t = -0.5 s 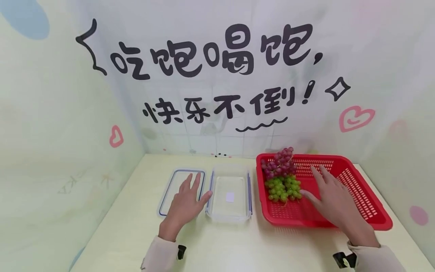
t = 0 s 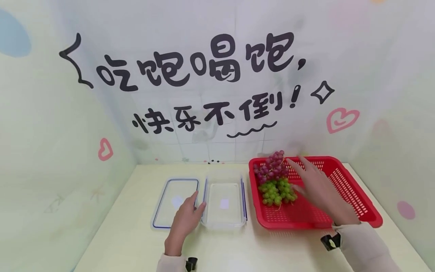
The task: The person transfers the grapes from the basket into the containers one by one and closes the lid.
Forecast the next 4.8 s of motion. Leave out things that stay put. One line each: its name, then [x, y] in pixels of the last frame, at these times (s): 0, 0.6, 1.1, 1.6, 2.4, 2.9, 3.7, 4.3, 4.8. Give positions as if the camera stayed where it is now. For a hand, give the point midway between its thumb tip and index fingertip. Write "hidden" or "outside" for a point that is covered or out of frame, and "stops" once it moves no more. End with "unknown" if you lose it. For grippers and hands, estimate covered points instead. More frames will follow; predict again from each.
red grape bunch: [274, 163] [274, 163] [267, 167] [268, 169] [261, 159] [252, 157] [235, 160] [224, 166] [221, 171]
right hand: [283, 176] [266, 170] [265, 168] [267, 170] [261, 156] [253, 155] [235, 159] [225, 167] [221, 173]

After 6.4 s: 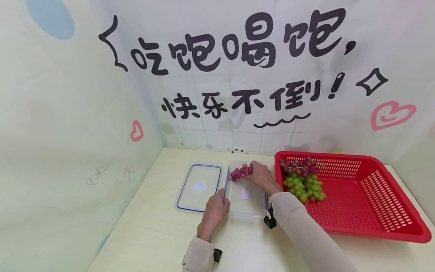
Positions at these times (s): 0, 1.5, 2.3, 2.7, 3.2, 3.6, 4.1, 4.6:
red grape bunch: [243, 172] [246, 182] stops
red grape bunch: [299, 166] [299, 166] [287, 162] [288, 164] [288, 166] [288, 165] stops
right hand: [242, 171] [290, 155] [292, 166] [295, 168] [295, 170] [296, 170] [296, 170] [299, 167]

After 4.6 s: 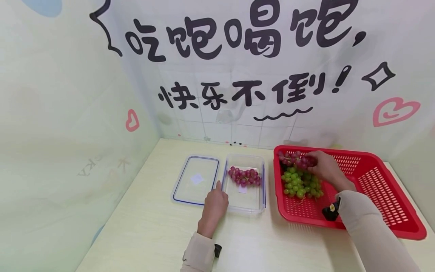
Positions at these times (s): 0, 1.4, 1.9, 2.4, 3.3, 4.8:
red grape bunch: [297, 160] [294, 148] [284, 147] [271, 149] [253, 157] [240, 177]
right hand: [299, 163] [294, 148] [285, 146] [270, 148] [251, 156] [234, 175]

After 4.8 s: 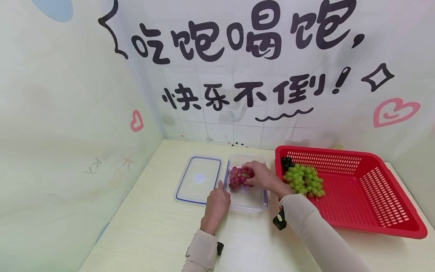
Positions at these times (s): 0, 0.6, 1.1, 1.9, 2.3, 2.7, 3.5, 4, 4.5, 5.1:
red grape bunch: [242, 176] [241, 179] [243, 181] [246, 191] stops
right hand: [236, 175] [238, 179] [239, 179] [247, 166] [256, 161] [266, 157] [282, 156] [281, 161] [277, 164] [277, 165]

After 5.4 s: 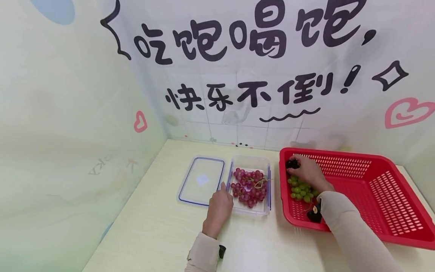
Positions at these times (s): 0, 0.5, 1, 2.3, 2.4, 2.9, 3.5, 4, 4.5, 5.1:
small black grape bunch: [293, 164] [296, 162] [297, 155] [285, 145] [283, 146] [274, 147] [264, 150] [257, 153] [250, 159] [242, 167]
right hand: [282, 166] [285, 162] [289, 152] [281, 143] [278, 144] [269, 145] [260, 147] [253, 150] [246, 157] [238, 162]

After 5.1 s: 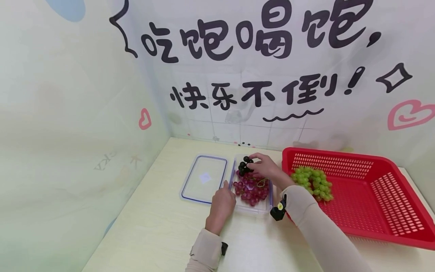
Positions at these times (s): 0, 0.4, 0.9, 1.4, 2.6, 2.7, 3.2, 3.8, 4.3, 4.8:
right hand: [241, 161] [243, 162] [250, 160] [260, 154] [290, 152] [292, 153] [302, 159] [310, 167] [309, 174] [308, 177]

